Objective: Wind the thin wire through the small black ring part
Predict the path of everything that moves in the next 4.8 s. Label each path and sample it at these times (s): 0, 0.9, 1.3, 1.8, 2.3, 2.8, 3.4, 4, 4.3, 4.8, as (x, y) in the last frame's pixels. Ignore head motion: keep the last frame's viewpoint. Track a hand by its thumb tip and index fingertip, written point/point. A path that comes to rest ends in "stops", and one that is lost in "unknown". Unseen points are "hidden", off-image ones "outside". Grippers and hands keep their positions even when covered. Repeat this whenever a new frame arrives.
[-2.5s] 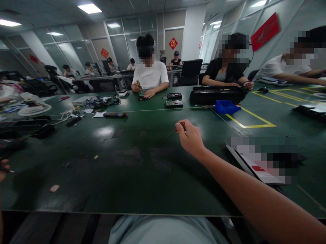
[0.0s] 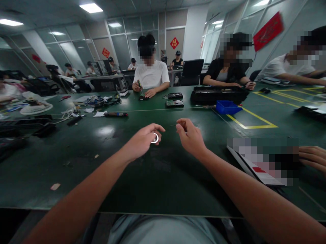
thin red-handled screwdriver: (176, 131) (173, 131) (172, 131) (170, 133) (170, 134) (171, 134) (172, 130) (174, 130) (173, 130) (171, 133)
left hand: (155, 138)/(163, 133) (161, 142)/(163, 134) (163, 141)/(164, 133) (162, 141)/(163, 133) (162, 141)/(163, 132) (162, 141)/(164, 133) (162, 140)/(163, 131) (163, 141)/(164, 133) stops
right hand: (178, 125)/(176, 123) (179, 125)/(176, 125) (178, 126)/(175, 126) (171, 128)/(180, 137) (172, 134)/(171, 134) (173, 130)/(170, 130) (178, 123)/(175, 126) (179, 122)/(177, 126) (179, 122)/(177, 126) (171, 129)/(176, 133)

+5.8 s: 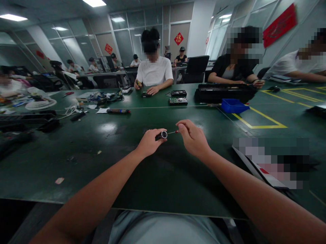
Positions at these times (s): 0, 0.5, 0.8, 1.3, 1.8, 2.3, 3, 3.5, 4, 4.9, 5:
black cylindrical part with silver rim: (161, 136) (161, 134) (161, 135) (162, 135) (161, 134) (162, 134) (162, 137) (163, 138) (158, 130) (158, 133) hidden
small round metal insert: (164, 134) (164, 133) (164, 134) (164, 134) (164, 134) (165, 134) (167, 138) (166, 143) (166, 143) hidden hidden
left hand: (166, 139)/(167, 131) (165, 137)/(168, 128) (165, 139)/(167, 130) (165, 139)/(167, 130) (165, 138)/(167, 129) (165, 138)/(167, 129) (166, 142)/(168, 133) (166, 142)/(168, 134) (162, 132)/(162, 126) (164, 134)/(164, 133) (150, 122)/(153, 122)
right hand: (179, 126)/(176, 127) (186, 118)/(183, 124) (187, 118)/(184, 123) (181, 124)/(179, 126) stops

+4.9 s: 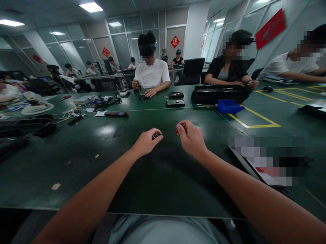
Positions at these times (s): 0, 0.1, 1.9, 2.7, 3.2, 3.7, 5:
black cylindrical part with silver rim: hidden hidden hidden hidden (96, 123) (166, 143) (159, 139)
small round metal insert: hidden hidden hidden hidden hidden (167, 143) (162, 137)
left hand: (162, 136)/(162, 135) (148, 125)/(150, 124) unknown

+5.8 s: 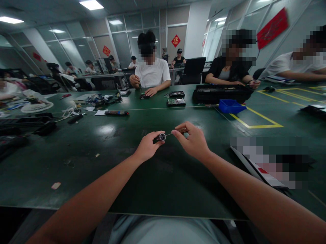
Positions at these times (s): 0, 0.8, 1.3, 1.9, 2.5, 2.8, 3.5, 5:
small round metal insert: (162, 137) (162, 137) (162, 136) (162, 136) (162, 137) (162, 137) (161, 136) (167, 143)
right hand: (173, 131)/(176, 131) (176, 131)/(172, 132) (181, 121)/(178, 126) (181, 122)/(178, 126) (172, 131)/(178, 134) (175, 133)/(173, 133) (177, 129)/(173, 131) (178, 126)/(176, 130)

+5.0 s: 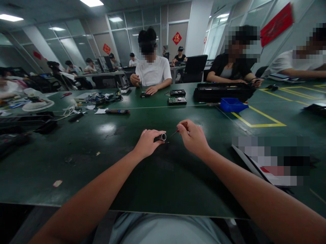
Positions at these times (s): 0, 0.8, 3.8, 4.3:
black cylindrical part with silver rim: hidden hidden (32, 141) (128, 124)
left hand: (163, 141)/(166, 133) (165, 138)/(167, 134) (38, 136)/(36, 131) (129, 122)/(133, 115)

